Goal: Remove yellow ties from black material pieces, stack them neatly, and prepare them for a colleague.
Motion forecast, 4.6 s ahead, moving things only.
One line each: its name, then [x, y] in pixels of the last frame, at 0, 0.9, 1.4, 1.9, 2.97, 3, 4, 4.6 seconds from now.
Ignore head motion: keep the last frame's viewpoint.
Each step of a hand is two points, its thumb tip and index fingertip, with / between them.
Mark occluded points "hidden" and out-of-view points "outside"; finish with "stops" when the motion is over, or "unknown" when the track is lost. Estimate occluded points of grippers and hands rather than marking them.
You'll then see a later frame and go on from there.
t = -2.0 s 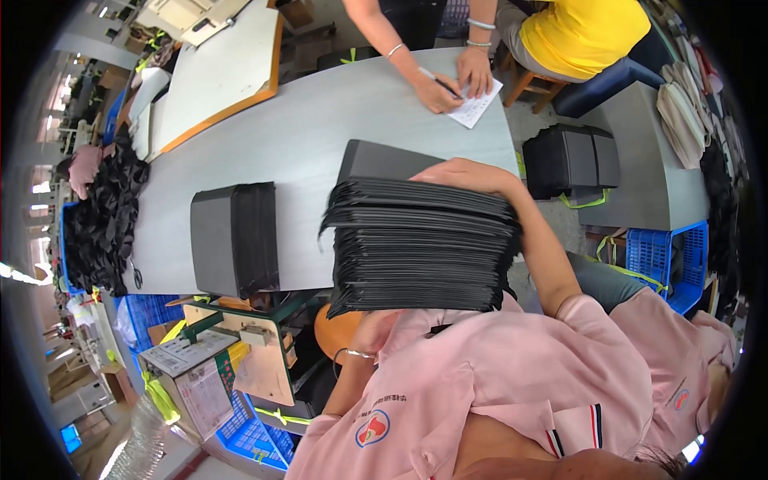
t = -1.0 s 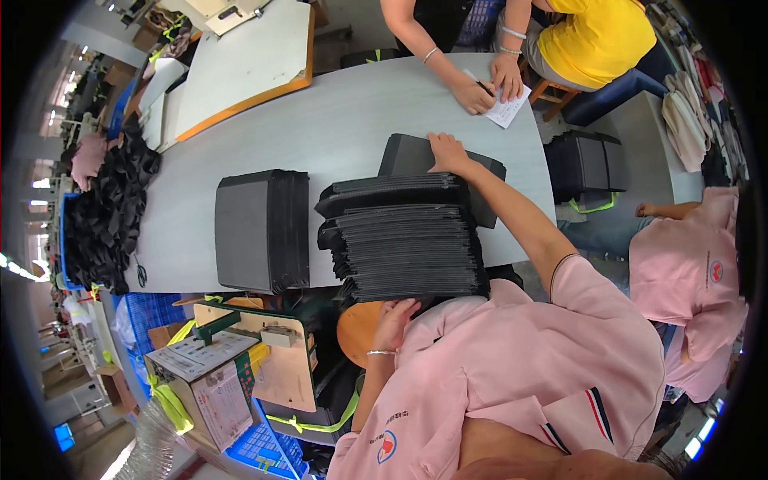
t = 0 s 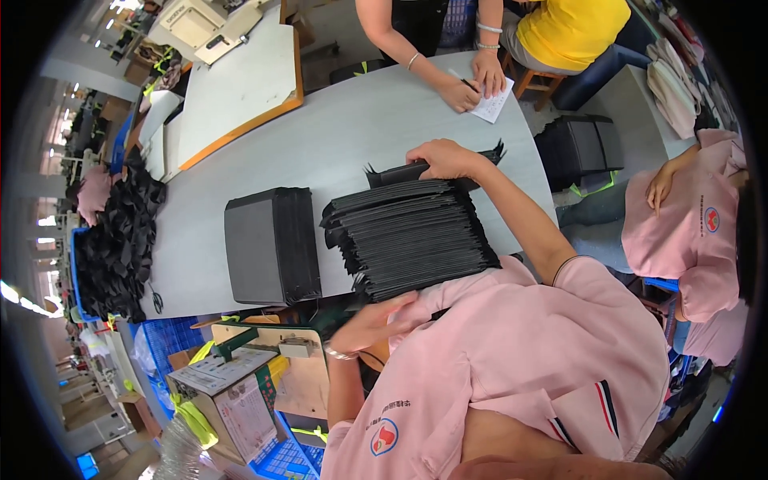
thick stack of black panels: [410, 240] [438, 236] [437, 244] [429, 231] [412, 228] [417, 224] [435, 202] [444, 211]
thin bunch of black panels: [432, 169] [391, 138] [378, 180] hidden hidden hidden hidden hidden
left hand: [405, 316]/[414, 297] [403, 197]/[388, 199] [404, 203]/[387, 205] [358, 189]/[356, 179] [359, 188]/[360, 175] [362, 186]/[363, 173] [416, 172]/[397, 159] [418, 178]/[390, 151]
right hand: [422, 181]/[413, 167] [393, 137]/[389, 119] [347, 159]/[362, 158] [384, 172]/[389, 173] [438, 195]/[441, 155] [432, 215]/[430, 172] [441, 275]/[410, 244] [502, 255]/[501, 222]

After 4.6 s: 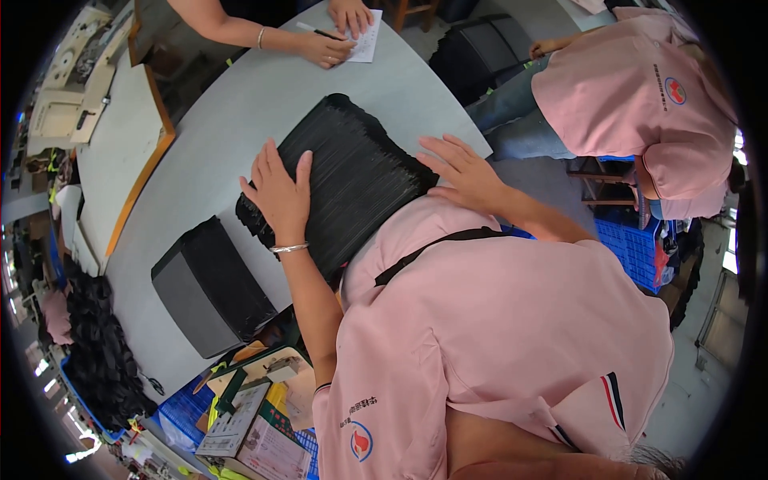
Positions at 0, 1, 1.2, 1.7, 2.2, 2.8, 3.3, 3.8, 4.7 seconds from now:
right hand: [432, 196]/[415, 163] [436, 179]/[431, 169] [441, 189]/[420, 169] [444, 192]/[432, 183] [440, 193]/[425, 180] [440, 197]/[434, 190] [438, 200]/[433, 195] [432, 205]/[407, 183] [433, 207]/[421, 195]

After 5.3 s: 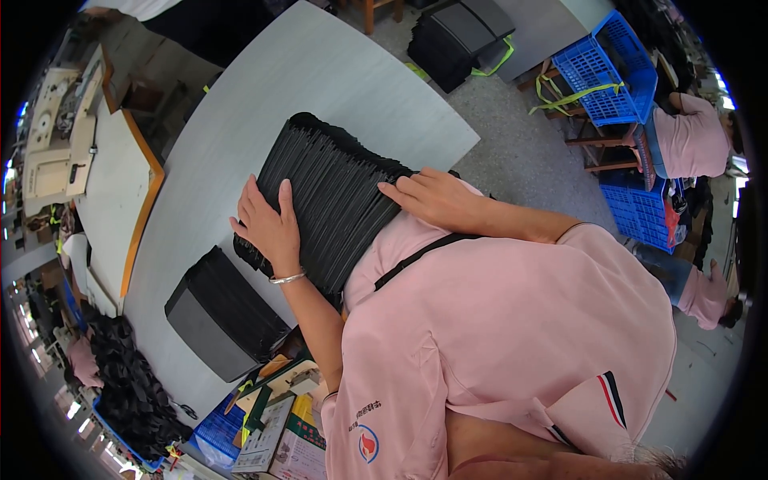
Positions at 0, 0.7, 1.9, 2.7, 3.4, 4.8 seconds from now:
right hand: [414, 204]/[386, 188] [411, 205]/[399, 196] [405, 206]/[388, 197] [399, 202]/[366, 185] [400, 204]/[380, 193] [397, 198]/[362, 180]

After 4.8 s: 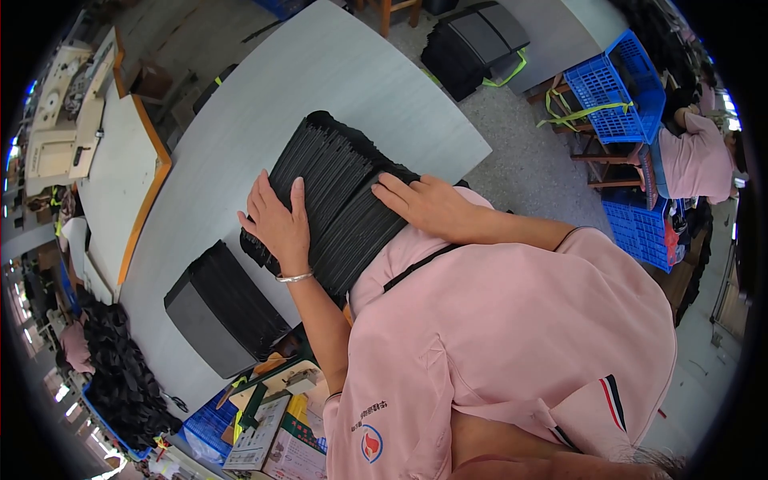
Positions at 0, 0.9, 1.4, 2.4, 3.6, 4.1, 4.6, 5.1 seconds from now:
right hand: [409, 204]/[376, 184] [404, 200]/[375, 185] [407, 204]/[376, 186] [406, 206]/[375, 185] [398, 202]/[364, 174] [396, 235]/[368, 178] [370, 221]/[350, 168] [369, 218]/[354, 168]

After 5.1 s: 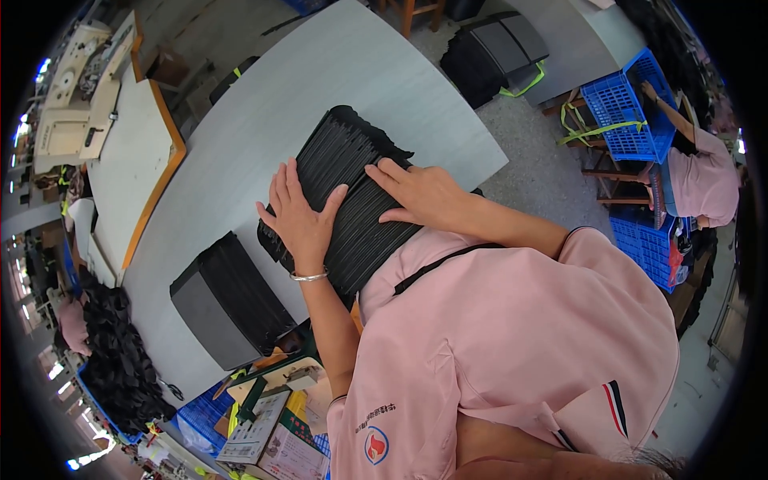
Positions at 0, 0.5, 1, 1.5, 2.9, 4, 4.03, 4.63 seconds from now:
right hand: [385, 220]/[374, 169] [383, 215]/[379, 177] [384, 218]/[377, 177] [373, 220]/[365, 163] [371, 216]/[362, 156] [366, 211]/[369, 166] [366, 212]/[369, 167] [359, 204]/[353, 148]

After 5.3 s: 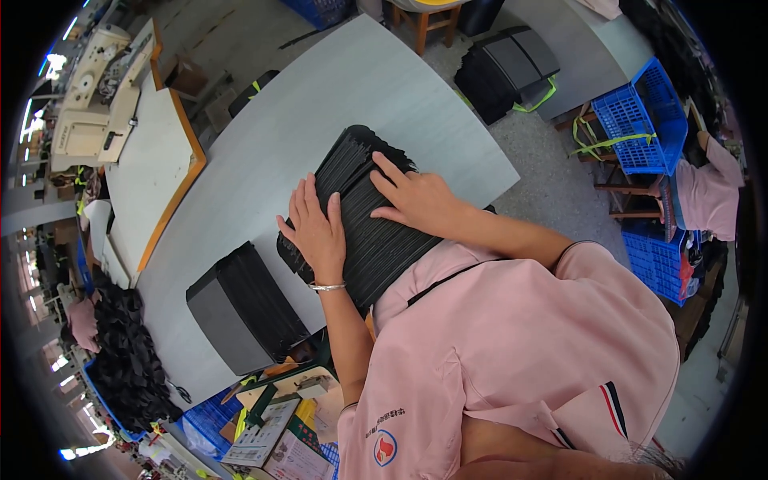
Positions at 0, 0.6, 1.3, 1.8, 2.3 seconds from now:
thick stack of black panels: [362, 218] [361, 221] [360, 225] [366, 235] [374, 235]
small stack of black panels: hidden hidden [326, 169] [297, 126] [311, 147]
right hand: [378, 215]/[381, 176] [369, 210]/[365, 157] [372, 209]/[373, 169] [371, 208]/[371, 168] [393, 196]/[383, 156]

